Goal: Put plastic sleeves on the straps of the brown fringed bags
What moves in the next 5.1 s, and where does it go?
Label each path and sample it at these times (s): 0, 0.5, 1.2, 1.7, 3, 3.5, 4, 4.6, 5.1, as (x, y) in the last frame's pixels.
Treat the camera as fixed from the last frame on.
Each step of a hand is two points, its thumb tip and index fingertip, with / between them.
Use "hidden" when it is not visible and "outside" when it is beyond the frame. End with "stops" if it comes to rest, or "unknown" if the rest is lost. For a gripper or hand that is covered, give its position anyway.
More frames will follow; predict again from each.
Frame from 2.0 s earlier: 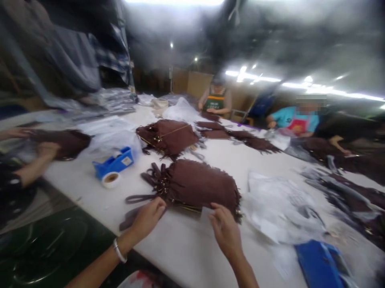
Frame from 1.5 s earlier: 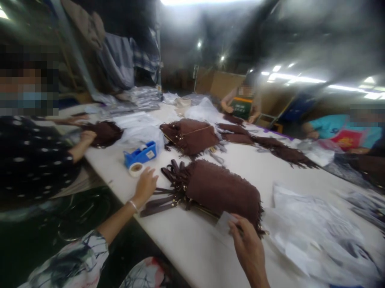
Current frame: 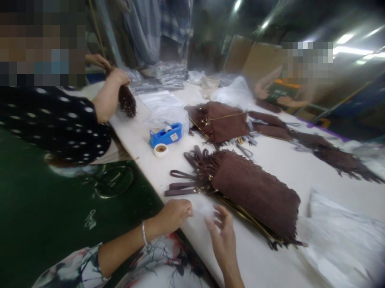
short clear plastic sleeve: (202, 212) (199, 210) (197, 203) (196, 202) (205, 201) (208, 198) (207, 198) (213, 197) (216, 202)
left hand: (194, 213)/(191, 218) (201, 215)/(198, 210) (192, 202)/(189, 205) (189, 203)/(186, 204) (206, 197)/(204, 205) (207, 190)/(209, 195) (209, 189)/(210, 195) (214, 185)/(215, 188) (220, 190)/(216, 192)
right hand: (209, 217)/(215, 208) (201, 217)/(197, 220) (212, 191)/(214, 193) (213, 191)/(214, 195) (213, 195)/(214, 194) (216, 197)/(215, 195) (215, 197)/(211, 200) (221, 199)/(218, 198) (224, 199)/(221, 199)

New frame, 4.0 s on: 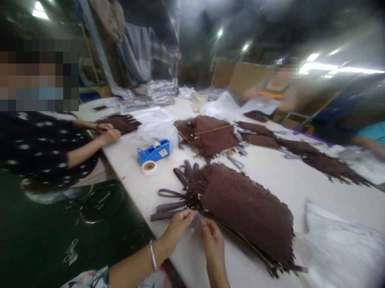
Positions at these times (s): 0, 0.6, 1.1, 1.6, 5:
short clear plastic sleeve: (196, 222) (201, 220) (205, 226) (203, 222) hidden
left hand: (196, 213)/(199, 218) (201, 207)/(203, 210) (207, 213)/(205, 215) (208, 211)/(204, 214) unknown
right hand: (204, 221)/(201, 223) (210, 223)/(208, 221) (213, 222)/(212, 222) (209, 219)/(208, 219) unknown

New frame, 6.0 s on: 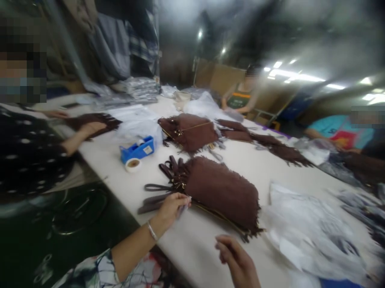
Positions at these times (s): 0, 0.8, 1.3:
right hand: (214, 239)/(210, 235) (194, 201)/(187, 199) (195, 200)/(190, 196)

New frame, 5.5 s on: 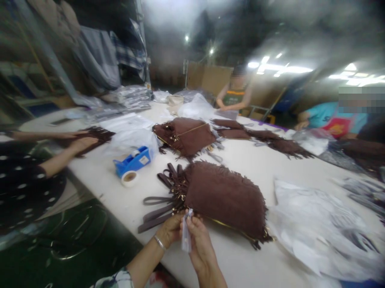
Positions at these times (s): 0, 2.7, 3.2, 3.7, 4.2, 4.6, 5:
short clear plastic sleeve: (186, 232) (192, 217) stops
long clear plastic sleeve: hidden hidden hidden (312, 269) (318, 284) outside outside
right hand: (187, 219)/(187, 220) (294, 271)/(288, 277) (329, 279)/(320, 275) (334, 281)/outside outside outside outside

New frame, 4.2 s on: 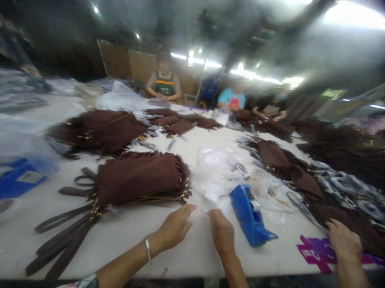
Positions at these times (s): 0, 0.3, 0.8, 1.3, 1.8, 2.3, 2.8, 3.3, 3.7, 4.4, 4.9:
long clear plastic sleeve: (211, 203) (197, 233) (178, 237) (156, 238) (137, 261) (103, 269) (42, 286) (35, 285) (41, 283) outside outside
left hand: (188, 224)/(197, 208) (192, 245)/(198, 232) (169, 242)/(166, 247) (150, 244)/(147, 260) (129, 269)/(121, 272) outside outside/(46, 282) (43, 276)/(37, 284) (38, 287)/outside outside outside
right hand: (211, 214)/(209, 217) (205, 227)/(204, 235) (196, 225)/(193, 222) (171, 227)/(171, 234) (167, 225)/(169, 234) (133, 235)/(134, 242) (70, 251)/(80, 259) (61, 252)/(67, 246) (68, 254)/(59, 266) (62, 263)/(72, 271) (70, 269)/(59, 279)

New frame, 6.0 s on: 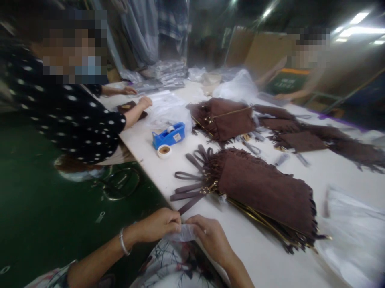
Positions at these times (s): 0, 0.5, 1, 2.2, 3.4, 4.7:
long clear plastic sleeve: (183, 233) (182, 230) (177, 232) (160, 222) (173, 222) (194, 216)
left hand: (180, 229)/(179, 232) (181, 227)/(179, 229) (177, 227)/(172, 234) (163, 215)/(163, 223) (189, 207)/(186, 209) (204, 202)/(208, 195)
right hand: (195, 227)/(187, 229) (195, 224)/(189, 226) (189, 223)/(185, 229) (190, 200)/(192, 208) (206, 195)/(203, 196) (211, 196)/(207, 196)

